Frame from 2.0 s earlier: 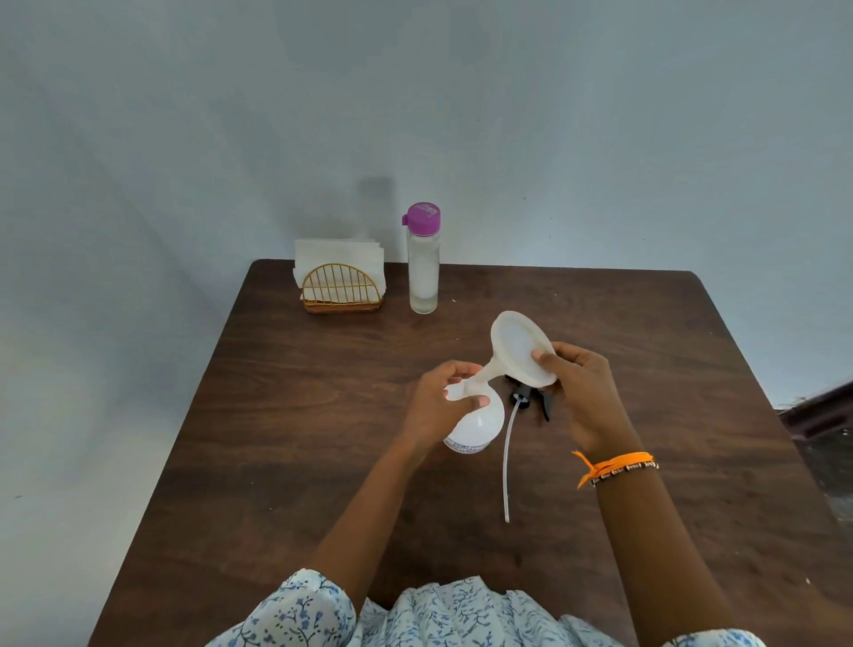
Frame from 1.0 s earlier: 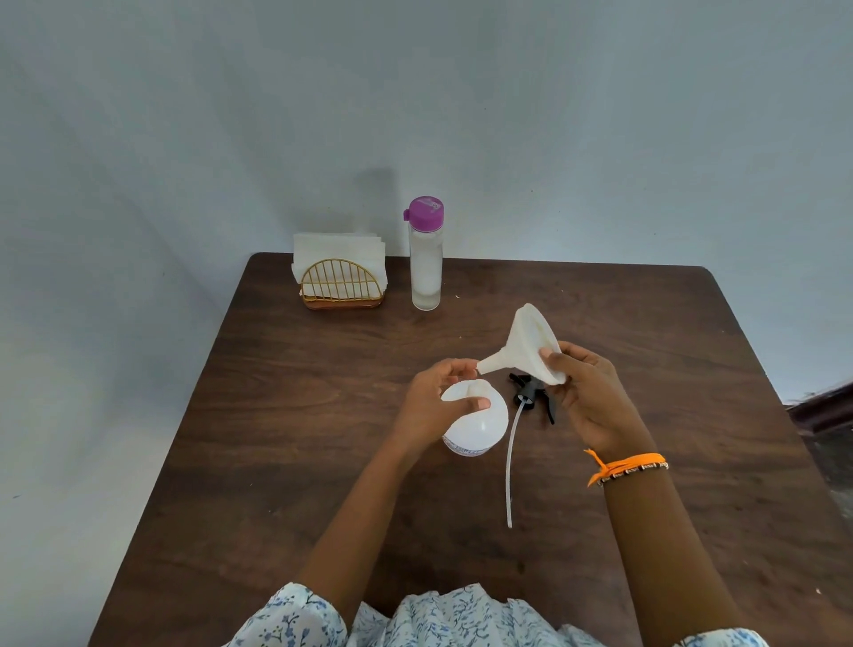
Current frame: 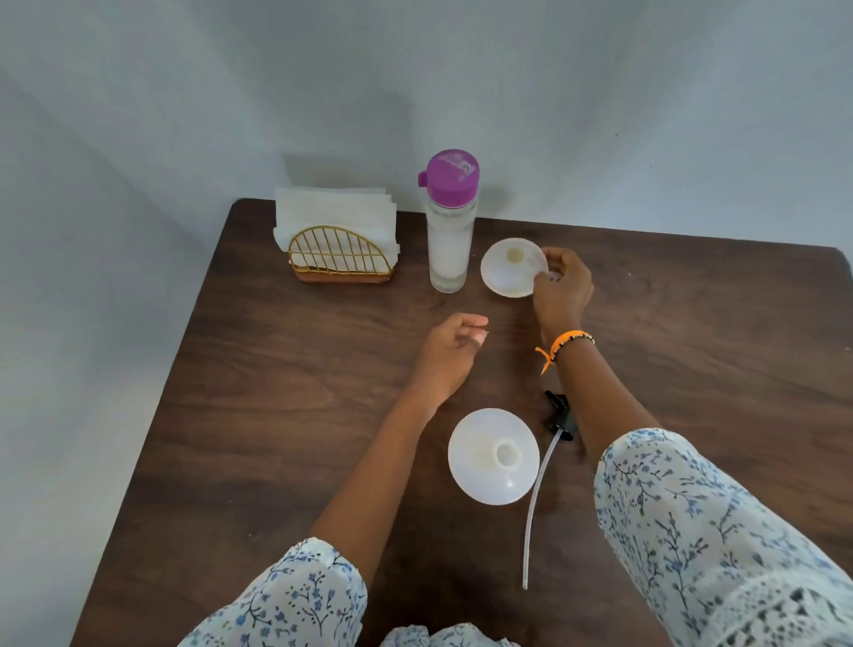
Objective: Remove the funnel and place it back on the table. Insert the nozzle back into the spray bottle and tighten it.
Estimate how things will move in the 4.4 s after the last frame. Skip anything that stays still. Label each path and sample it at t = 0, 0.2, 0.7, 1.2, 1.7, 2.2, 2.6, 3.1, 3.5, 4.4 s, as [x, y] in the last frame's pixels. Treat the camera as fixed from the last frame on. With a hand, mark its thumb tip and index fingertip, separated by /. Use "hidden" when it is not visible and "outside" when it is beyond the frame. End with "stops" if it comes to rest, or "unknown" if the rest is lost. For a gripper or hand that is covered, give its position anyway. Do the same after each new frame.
black spray nozzle with tube: [560, 418] [560, 418] [560, 418] [572, 405] [637, 368] [751, 322] [690, 333] [568, 398] [543, 406] [519, 405]
left hand: [478, 331]/[486, 320] [484, 331]/[492, 320] [466, 396]/[494, 381] [488, 476]/[519, 444] [502, 472]/[501, 430] [505, 463]/[494, 416] [505, 461]/[492, 414] [505, 463]/[498, 419] [504, 461]/[491, 415] [498, 464]/[499, 422]
right hand: [544, 279]/[536, 255] [538, 283]/[537, 255] [582, 398]/[580, 390] [545, 418]/[585, 418] [617, 385]/[647, 406] [718, 381]/[775, 406] [646, 404]/[719, 413] [533, 460]/[583, 464] [510, 467]/[542, 429] [498, 463]/[509, 441]

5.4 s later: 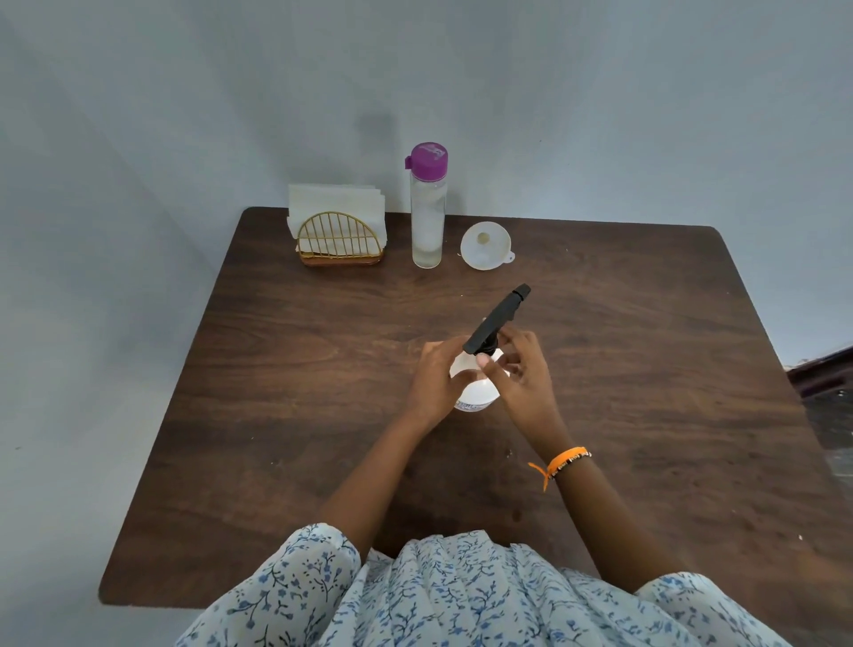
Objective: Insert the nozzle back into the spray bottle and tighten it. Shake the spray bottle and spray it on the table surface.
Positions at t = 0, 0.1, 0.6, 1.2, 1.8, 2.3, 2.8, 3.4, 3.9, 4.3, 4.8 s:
white spray bottle body: [475, 383] [474, 383] [474, 381] [471, 381] [482, 378] [479, 381] [485, 377] [480, 378] [484, 393] [470, 417] [444, 452]
black spray nozzle with tube: [496, 323] [493, 321] [495, 324] [493, 324] [498, 317] [501, 319] [506, 320] [503, 321] [510, 318] [514, 324] [441, 342]
left hand: [476, 367]/[479, 339] [476, 366]/[476, 337] [470, 366]/[473, 336] [470, 364]/[472, 335] [486, 371]/[493, 338] [483, 361]/[486, 334] [494, 367]/[502, 333] [487, 357]/[497, 326] [506, 436]/[485, 357] [501, 463]/[456, 378] [378, 409]/[384, 405]
right hand: [474, 356]/[483, 328] [479, 351]/[482, 329] [473, 351]/[482, 331] [473, 348]/[481, 332] [484, 348]/[479, 333] [485, 342]/[491, 331] [497, 346]/[490, 325] [492, 341]/[501, 324] [498, 352]/[490, 347] [469, 345]/[498, 327] [407, 356]/[406, 365]

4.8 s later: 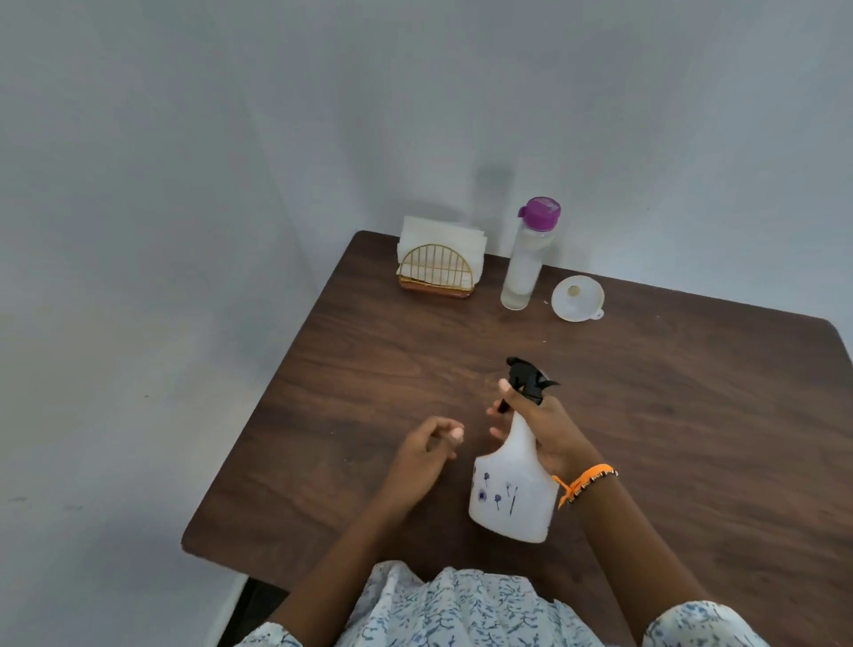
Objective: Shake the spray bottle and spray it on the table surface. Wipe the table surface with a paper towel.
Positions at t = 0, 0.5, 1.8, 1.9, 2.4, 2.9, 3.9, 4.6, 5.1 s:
white spray bottle body: [513, 490] [520, 505] [660, 332] [658, 321] [649, 293] stops
black spray nozzle with tube: [526, 380] [516, 390] [708, 266] [701, 260] [687, 236] [665, 245] stops
left hand: [460, 431]/[466, 428] [464, 433]/[471, 430] [565, 395]/[577, 397] [565, 386]/[577, 388] [571, 370]/[584, 372] [555, 360]/[569, 360] [448, 322]/[459, 317] [401, 247]/[388, 228] [412, 245]/[413, 239]
right hand: [497, 386]/[491, 395] [487, 402]/[491, 403] [666, 282]/[680, 260] [663, 271]/[675, 250] [655, 248]/[664, 230] [639, 317]/[642, 318] [474, 252]/[470, 248] [470, 250]/[459, 237] [481, 243]/[472, 232]

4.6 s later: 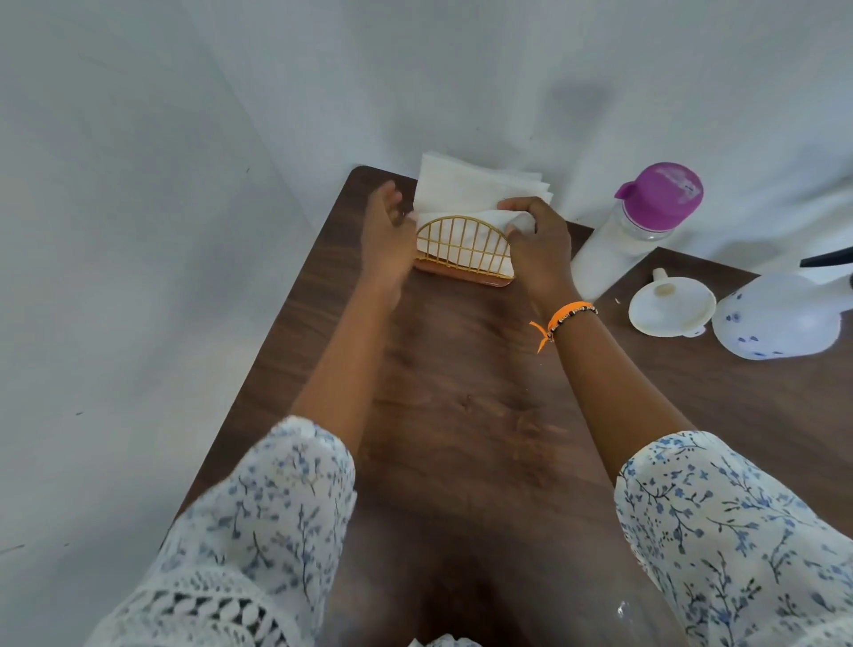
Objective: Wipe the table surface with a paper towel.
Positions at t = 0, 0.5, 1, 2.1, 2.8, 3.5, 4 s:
white paper towel: [469, 233] [482, 227] [488, 213] [471, 390] [533, 435] [573, 434] [436, 480]
left hand: [410, 217]/[392, 181] [427, 209]/[429, 198] [427, 209]/[428, 191] [458, 509]/[397, 415] [462, 528]/[388, 429] [436, 542]/[382, 436] [426, 570]/[371, 453]
right hand: [515, 229]/[501, 204] [535, 220]/[522, 203] [535, 198]/[520, 179] [469, 415]/[479, 368] [520, 454]/[523, 405] [573, 472]/[569, 408] [444, 513]/[419, 474]

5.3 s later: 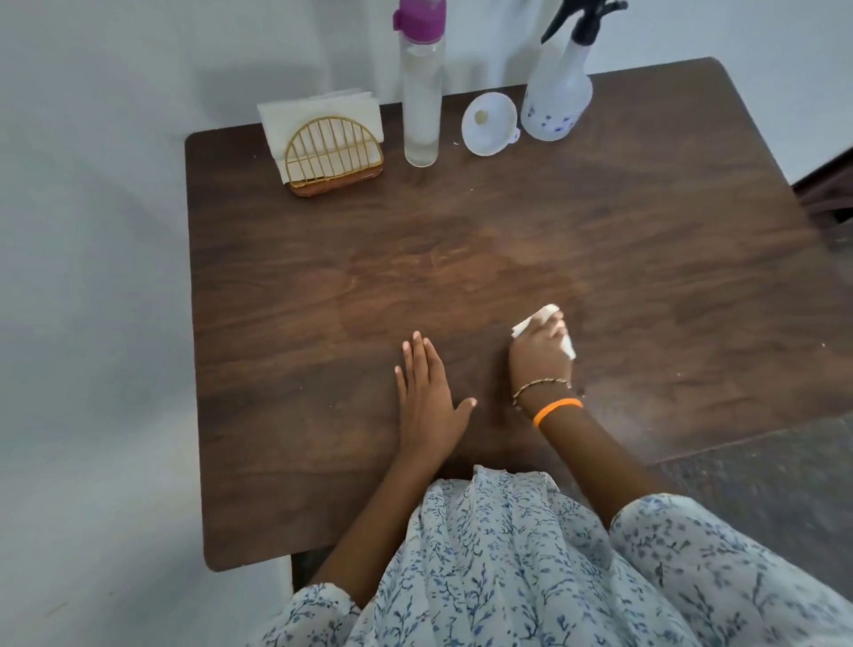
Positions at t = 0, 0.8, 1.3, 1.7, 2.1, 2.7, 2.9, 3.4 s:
white paper towel: [545, 330] [525, 353] [656, 406] [843, 434] outside outside outside [781, 249]
left hand: [469, 390]/[422, 334] [460, 395]/[451, 333] [632, 393]/[649, 390] outside outside outside outside [776, 237]/[776, 240]
right hand: [512, 371]/[543, 345] [520, 383]/[519, 389] [669, 424]/[647, 379] [833, 445]/[847, 431] outside outside outside [790, 254]/[778, 252]

